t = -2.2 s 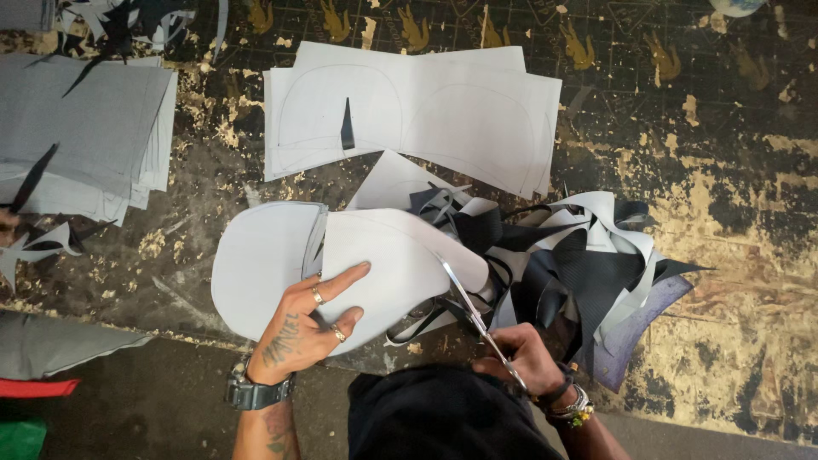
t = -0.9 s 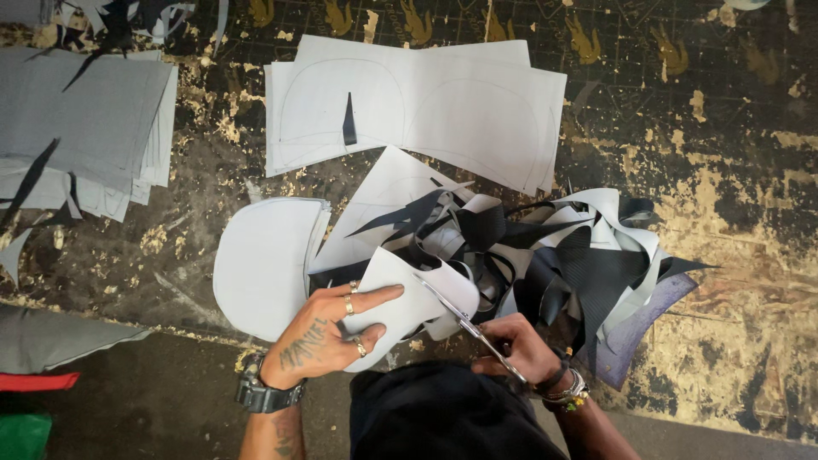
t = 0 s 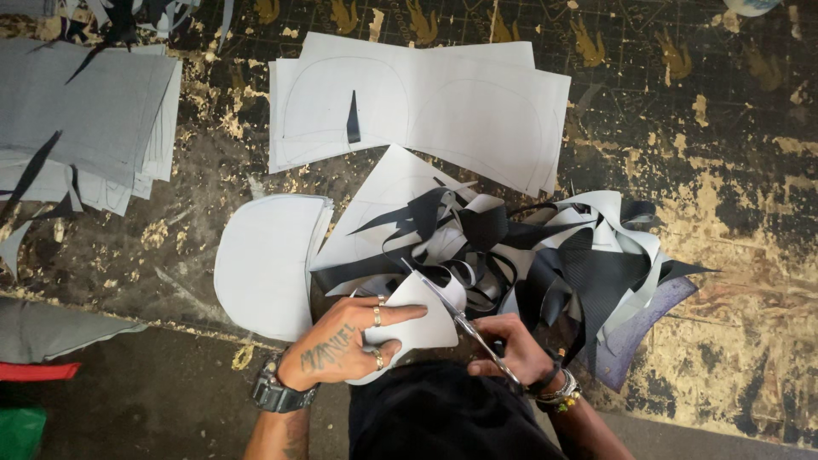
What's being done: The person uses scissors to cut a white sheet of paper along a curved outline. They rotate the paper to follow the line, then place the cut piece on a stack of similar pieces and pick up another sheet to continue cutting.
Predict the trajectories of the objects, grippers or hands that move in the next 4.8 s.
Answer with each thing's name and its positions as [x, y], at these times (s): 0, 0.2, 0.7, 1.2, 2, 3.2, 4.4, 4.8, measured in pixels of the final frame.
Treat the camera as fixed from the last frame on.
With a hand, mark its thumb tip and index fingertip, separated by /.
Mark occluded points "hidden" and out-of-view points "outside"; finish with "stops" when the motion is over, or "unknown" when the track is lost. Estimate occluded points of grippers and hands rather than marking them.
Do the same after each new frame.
large metal scissors: [468, 328] [465, 327] [517, 286] [504, 288] [512, 292] [505, 297] stops
white sheet cut to a rounded shape: [409, 322] [409, 322] [260, 222] [263, 261] [257, 257] [252, 269] stops
left hand: [400, 347]/[430, 306] [392, 349]/[424, 310] [214, 248]/[181, 232] [276, 318]/[268, 330] [301, 315]/[216, 306] [301, 233]/[290, 207] [311, 246]/[300, 208] [312, 247]/[306, 215]
right hand: [468, 371]/[476, 354] [462, 362]/[476, 357] [498, 324]/[508, 329] [490, 326]/[493, 327] [495, 328]/[501, 339] [492, 334]/[495, 340] stops

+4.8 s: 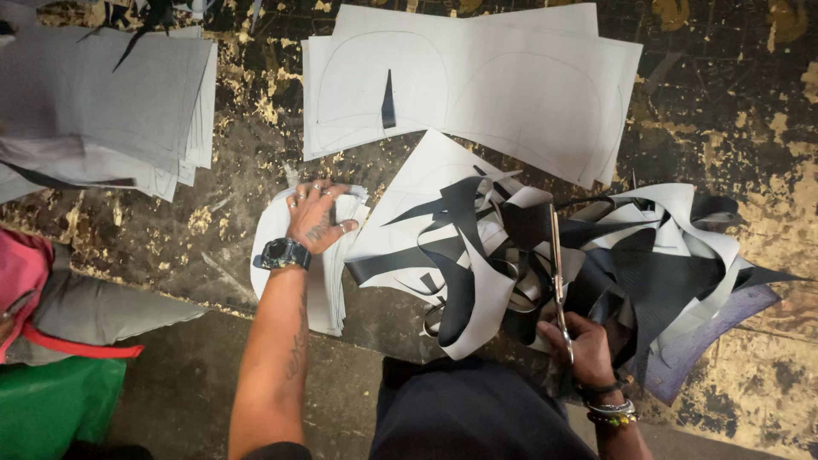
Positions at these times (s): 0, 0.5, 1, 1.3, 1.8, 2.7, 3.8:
large metal scissors: [559, 286] [558, 285] [554, 283] [557, 285] [559, 286] [560, 285] [741, 317]
white sheet cut to a rounded shape: [297, 256] [294, 257] [294, 256] [298, 250] [302, 251] [324, 252] [324, 252]
pile of black and white offcuts: [580, 266] [580, 266] [580, 266] [580, 266] [580, 266] [580, 266] [637, 263]
stack of rounded white pieces: [311, 262] [309, 263] [310, 262] [312, 254] [318, 256] [332, 258] [332, 258]
left hand: [355, 229]/[348, 196] [353, 226]/[351, 196] [352, 221]/[342, 200] [350, 207]/[332, 180] [343, 207]/[343, 179] [395, 218]/[399, 208] [558, 245]/[553, 223]
right hand: [544, 326]/[548, 333] [542, 324]/[547, 332] [541, 326]/[544, 329] [542, 324]/[546, 332] [546, 328]/[546, 329] [544, 327]/[549, 333] [667, 327]/[666, 337]

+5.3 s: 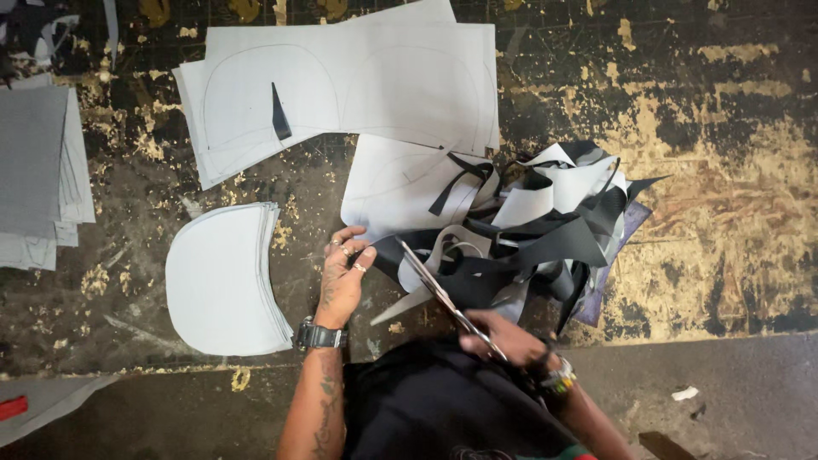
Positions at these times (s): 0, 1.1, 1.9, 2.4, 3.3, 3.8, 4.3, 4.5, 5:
large metal scissors: [450, 304] [469, 260] [476, 256] [471, 255] [453, 298] stops
white sheet with traced curved outline: [396, 198] [382, 225] [371, 249] [348, 268] [316, 288] [318, 291] [320, 299] [324, 298] [353, 299]
left hand: [373, 253]/[371, 249] [348, 275]/[345, 272] [335, 307]/[331, 286] [272, 276]/[293, 258] [325, 284]/[277, 258] [331, 286]/[289, 260] [332, 287]/[299, 264] [334, 287]/[301, 266] [349, 298]/[321, 272]
right hand: [461, 344]/[468, 339] [461, 300]/[473, 308] [466, 295]/[477, 306] [462, 293]/[473, 303] [488, 348]/[452, 332] [474, 351]/[458, 336] [457, 350]/[473, 343] [450, 349]/[462, 346] [447, 341]/[460, 337]

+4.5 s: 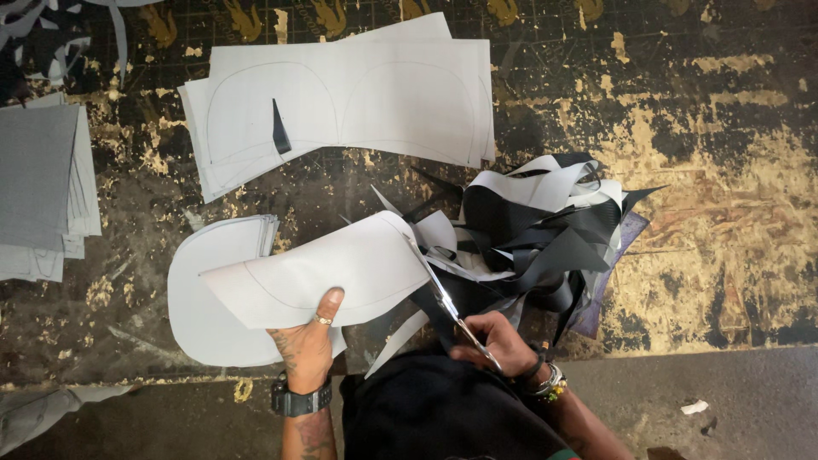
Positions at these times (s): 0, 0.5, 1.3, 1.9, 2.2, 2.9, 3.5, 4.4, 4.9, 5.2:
large metal scissors: [449, 304] [449, 303] [448, 311] [455, 321] [462, 325] [437, 343] [444, 317] [433, 296] stops
white sheet with traced curved outline: [325, 273] [353, 275] [361, 276] [381, 273] [392, 275] [370, 310] [366, 251] [345, 251] stops
left hand: [337, 291]/[306, 270] [351, 302]/[325, 277] [361, 304]/[336, 279] [380, 309]/[364, 287] [388, 321]/[376, 293] [321, 254]/[371, 236] [355, 279]/[349, 245] [354, 298]/[331, 267] [358, 297]/[335, 272] [358, 296]/[339, 270]
right hand: [452, 355]/[464, 353] [449, 346]/[462, 343] [437, 343]/[449, 342] [433, 335]/[441, 336] [438, 336]/[442, 333] [463, 393]/[472, 382] [460, 364]/[474, 369] [439, 346]/[454, 335] [437, 345]/[448, 335] [434, 343]/[444, 333]

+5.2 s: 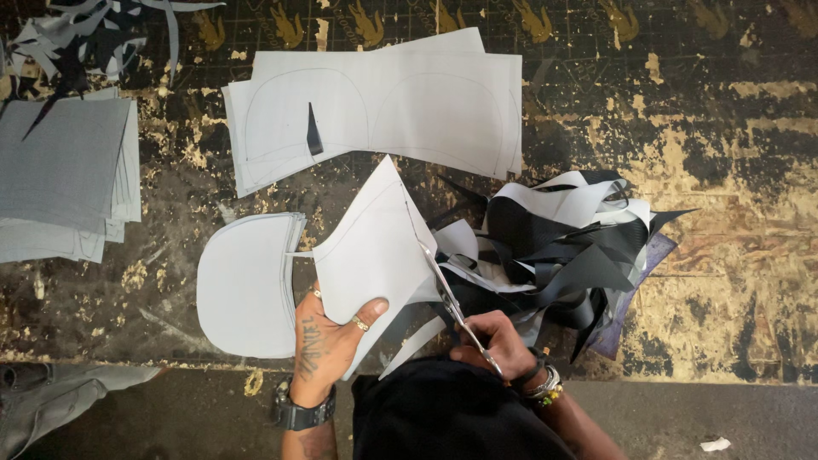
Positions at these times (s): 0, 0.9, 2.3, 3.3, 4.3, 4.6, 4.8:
large metal scissors: [452, 304] [452, 304] [515, 263] [492, 301] [495, 335] [498, 329] [489, 322]
white sheet with traced curved outline: [373, 256] [385, 267] [340, 233] [408, 223] [403, 236] [404, 238] [361, 231]
left hand: [383, 301]/[366, 276] [394, 312]/[376, 279] [330, 281]/[340, 262] [412, 308]/[404, 314] [358, 289]/[363, 272] [397, 272]/[405, 248] [367, 253]/[353, 224]
right hand: [452, 356]/[463, 346] [437, 346]/[451, 341] [490, 308]/[488, 309] [484, 339]/[496, 345] [511, 383]/[520, 379] [511, 380]/[524, 375] [502, 381]/[511, 369]

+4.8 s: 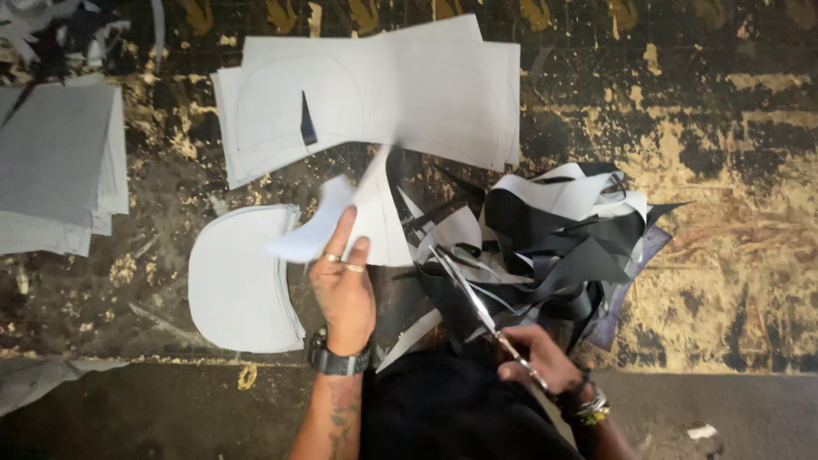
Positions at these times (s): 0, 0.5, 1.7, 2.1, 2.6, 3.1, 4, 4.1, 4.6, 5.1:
large metal scissors: [486, 317] [437, 308] [432, 298] [437, 293] [442, 285] [446, 278] [469, 275] [471, 279] [464, 286] [462, 286]
white sheet with traced curved outline: [358, 224] [375, 236] [378, 234] [378, 233] [377, 221] [387, 234] [396, 251] [396, 255] [363, 257] [378, 264]
left hand: [364, 246]/[350, 216] [390, 252]/[353, 225] [398, 257]/[363, 231] [394, 263]/[362, 237] [403, 274]/[348, 240] [405, 288]/[358, 249] [391, 324]/[366, 272] [384, 314]/[364, 270] [364, 305]/[328, 249] [365, 319]/[338, 257]
right hand: [498, 376]/[506, 363] [439, 364]/[443, 341] [426, 343]/[443, 338] [427, 339]/[438, 334] [432, 330]/[454, 333] [437, 325]/[458, 332] [461, 320]/[477, 325] [465, 322]/[480, 324] [460, 333]/[478, 333] [452, 334]/[475, 334]

